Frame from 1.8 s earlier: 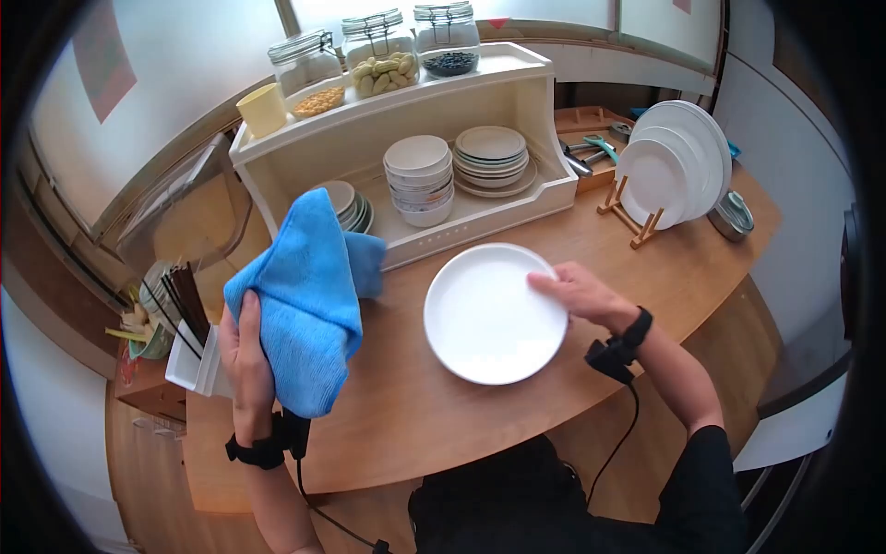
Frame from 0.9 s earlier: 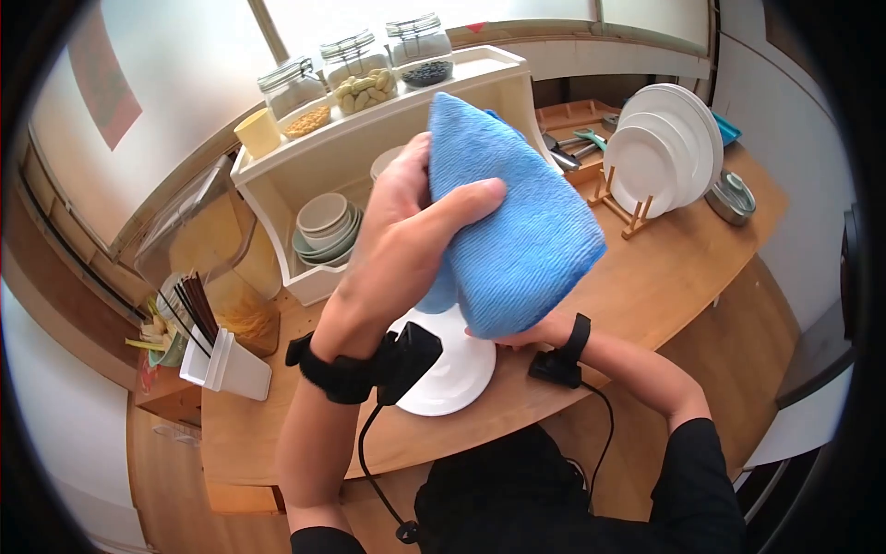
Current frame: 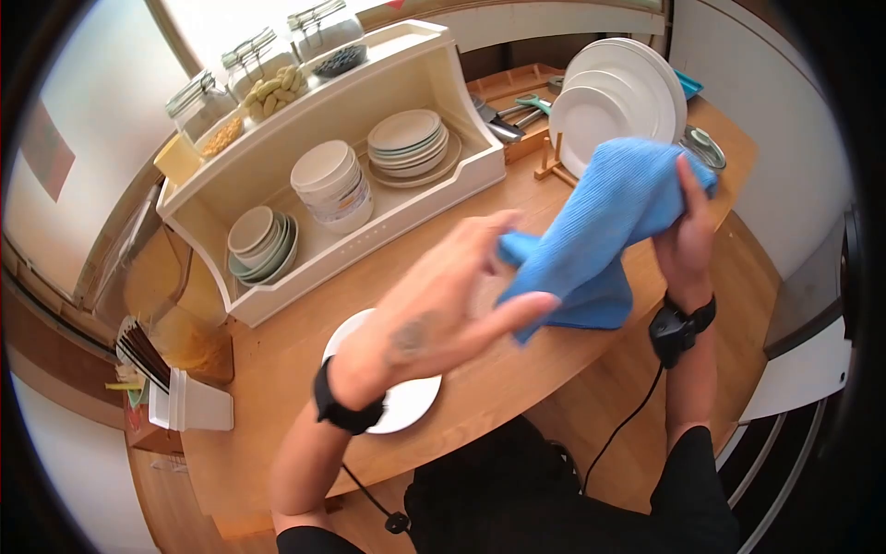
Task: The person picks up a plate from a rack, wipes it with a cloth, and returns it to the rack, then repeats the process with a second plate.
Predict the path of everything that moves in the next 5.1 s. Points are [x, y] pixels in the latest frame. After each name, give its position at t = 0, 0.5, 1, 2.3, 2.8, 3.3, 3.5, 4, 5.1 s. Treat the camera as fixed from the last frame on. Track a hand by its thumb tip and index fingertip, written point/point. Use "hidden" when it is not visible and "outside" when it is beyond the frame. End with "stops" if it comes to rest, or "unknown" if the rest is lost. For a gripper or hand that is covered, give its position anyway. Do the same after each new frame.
white round plate: [399, 393] [379, 369] [384, 370] [386, 380] [368, 394] [373, 386] [377, 386] stops
blue cleaning cloth: [604, 229] [479, 248] [412, 256] [438, 250] [389, 288] [410, 268] [436, 257] [415, 258] [419, 270]
left hand: [537, 306]/[517, 216] [334, 372]/[317, 364] [347, 369]/[323, 369] [345, 371]/[328, 369] [340, 383]/[330, 372] [341, 377]/[331, 370] stops
right hand: [678, 152]/[650, 144] [421, 331]/[429, 314] [394, 325]/[384, 314] [407, 281]/[395, 253] [364, 369]/[348, 360] [373, 326]/[367, 307] [399, 331]/[401, 311] [372, 336]/[374, 320] [419, 336]/[393, 343]

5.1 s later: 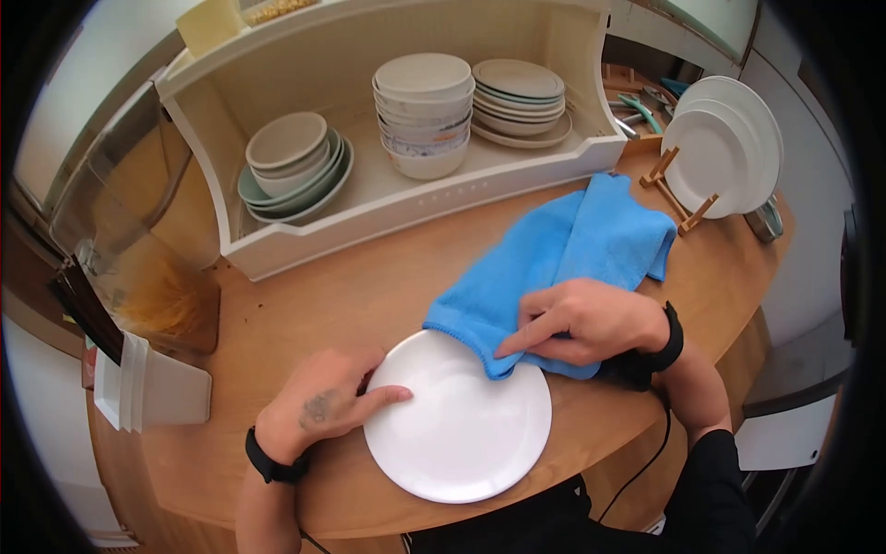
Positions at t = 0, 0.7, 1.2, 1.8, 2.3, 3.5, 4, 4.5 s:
white round plate: [458, 414] [459, 429] [467, 441] [476, 450] [491, 448] [448, 439] [462, 441] [479, 447]
blue cleaning cloth: [561, 260] [537, 251] [596, 267] [610, 312] [628, 448] [582, 441] [588, 413] [578, 455]
left hand: [410, 391]/[382, 380] [413, 391]/[383, 382] [395, 460]/[378, 407] [474, 520]/[457, 506] [523, 512]/[505, 507] [502, 512]/[495, 505] [448, 522]/[429, 506] [517, 524]/[507, 516]
right hand: [536, 349]/[501, 355] [463, 357]/[426, 358] [519, 386]/[485, 373] [541, 414]/[511, 392] [556, 521]/[540, 489] [517, 515]/[500, 483] [558, 481]/[540, 457] [554, 519]/[532, 500]

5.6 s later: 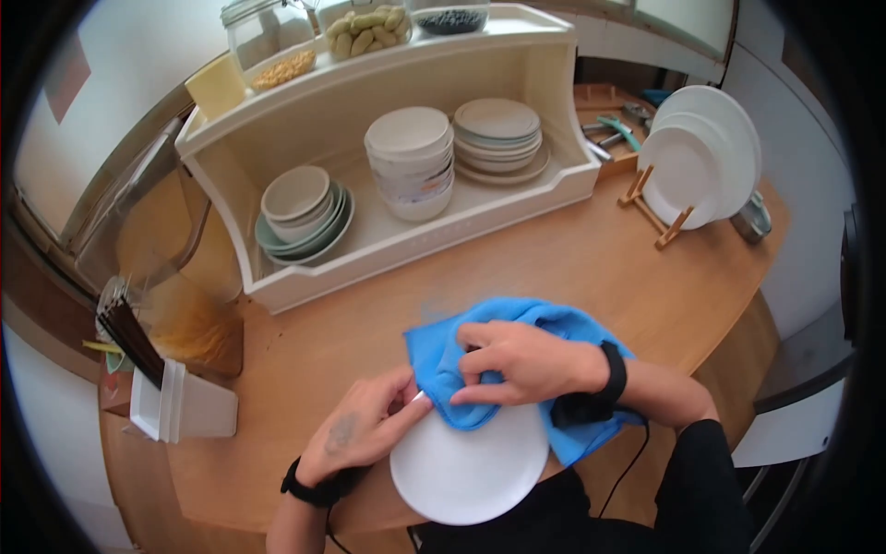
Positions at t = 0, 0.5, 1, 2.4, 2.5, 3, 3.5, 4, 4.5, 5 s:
white round plate: [469, 450] [470, 431] [434, 366] [432, 340] [439, 348] [462, 414] [436, 347] [469, 422] [474, 422] [460, 393]
blue cleaning cloth: [519, 321] [570, 328] [567, 380] [528, 372] [536, 373] [534, 383] [531, 367] [502, 345] [493, 344] [516, 323]
left hand: [433, 399]/[414, 405] [415, 389]/[409, 393] [361, 349]/[380, 354] [399, 396]/[400, 362] [409, 410]/[410, 365] [413, 417]/[426, 403] [403, 408]/[399, 365] [423, 436]/[430, 433] [427, 415]/[434, 430] [411, 385]/[428, 417]
right hand: [464, 404]/[479, 383] [465, 384]/[483, 368] [488, 332]/[488, 317] [494, 323]/[478, 291] [498, 313]/[478, 289] [483, 357]/[479, 352] [494, 331]/[477, 289] [484, 365]/[479, 366] [487, 360]/[484, 354] [498, 336]/[500, 298]

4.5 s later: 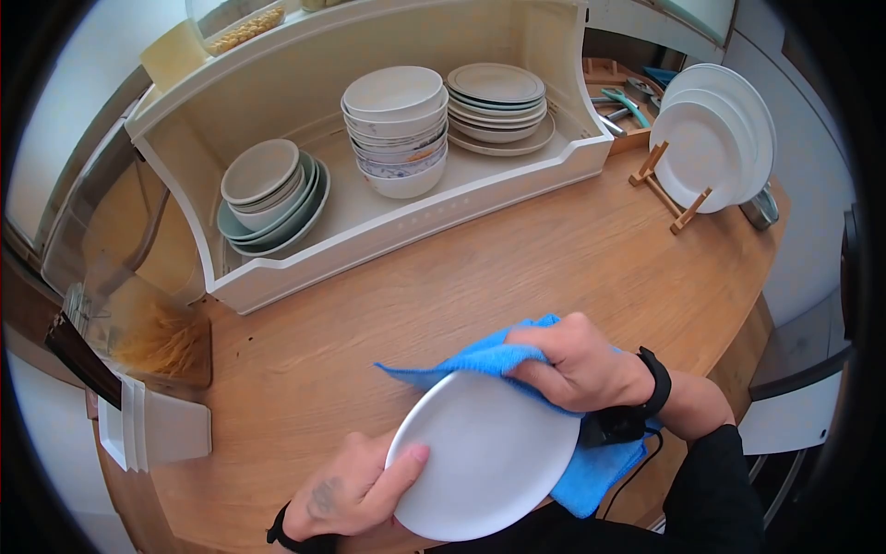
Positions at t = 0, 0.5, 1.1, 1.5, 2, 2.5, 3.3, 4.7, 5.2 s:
white round plate: [483, 452] [463, 414] [461, 414] [457, 427] [457, 419] [466, 419] [475, 416] [442, 414] [446, 421]
blue cleaning cloth: [505, 355] [539, 332] [521, 299] [516, 320] [514, 320] [520, 322] [538, 301] [523, 391] [522, 391]
left hand: [424, 449]/[433, 460] [402, 409]/[425, 441] [410, 415]/[414, 450] [409, 416]/[409, 450] [410, 413]/[406, 449] [419, 423]/[411, 454] [422, 426]/[413, 459] [402, 414]/[380, 436] [378, 430]/[373, 433]
right hand: [499, 375]/[494, 366] [516, 349]/[518, 299] [498, 370]/[492, 355] [494, 415]/[458, 388] [505, 410]/[504, 399] [491, 405]/[503, 393] [505, 363]/[517, 355] [518, 501]/[469, 502] [519, 494]/[459, 507]

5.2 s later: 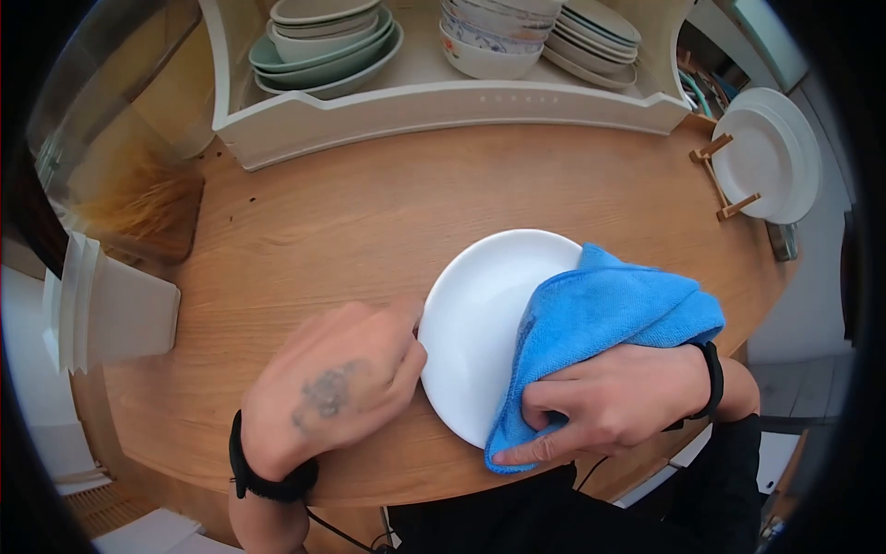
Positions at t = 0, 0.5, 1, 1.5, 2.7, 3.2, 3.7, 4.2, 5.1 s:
white round plate: [509, 337] [512, 354] [521, 346] [517, 351] [512, 372] [530, 342] stops
blue cleaning cloth: [602, 316] [565, 232] [575, 215] [569, 225] [573, 257] [582, 231] [584, 231] [581, 252] [588, 243]
left hand: [418, 337]/[403, 342] [447, 365]/[410, 336] [449, 359]/[418, 333] [449, 362]/[418, 333] [446, 358]/[415, 338] [450, 355]/[425, 331] [457, 357]/[419, 349] stops
right hand: [571, 444]/[504, 455] [547, 318]/[471, 303] [545, 292]/[483, 253] [528, 306]/[477, 268] [539, 360]/[482, 333] [612, 297]/[588, 288] [615, 298]/[609, 285] [578, 269]/[589, 235] [575, 251]/[588, 229]

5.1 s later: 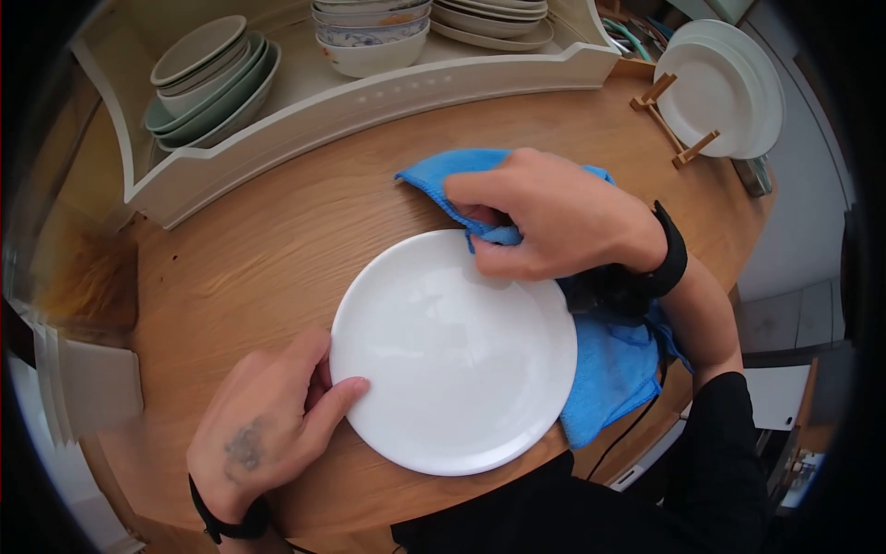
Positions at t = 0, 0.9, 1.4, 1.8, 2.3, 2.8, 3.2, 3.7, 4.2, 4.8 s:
white round plate: [453, 352] [444, 358] [445, 359] [444, 359] [444, 360] [445, 359] [439, 424] [446, 359] [453, 355] [441, 366]
blue cleaning cloth: [498, 233] [557, 205] [549, 206] [548, 208] [547, 213] [480, 188] [475, 263] [459, 202] [477, 210] [512, 257]
left hand: [365, 382]/[329, 384] [357, 383]/[332, 363] [358, 383]/[330, 370] [355, 384]/[331, 366] [355, 382]/[333, 362] [356, 382]/[334, 361] [367, 382]/[326, 376] stops
right hand: [484, 245]/[496, 217] [407, 248]/[399, 223] [397, 257]/[401, 231] [395, 266]/[400, 243] [395, 294]/[385, 285] [410, 313]/[394, 296] [451, 400]/[403, 395] [475, 289]/[425, 282] [543, 268]/[512, 270] [530, 400]/[529, 380]

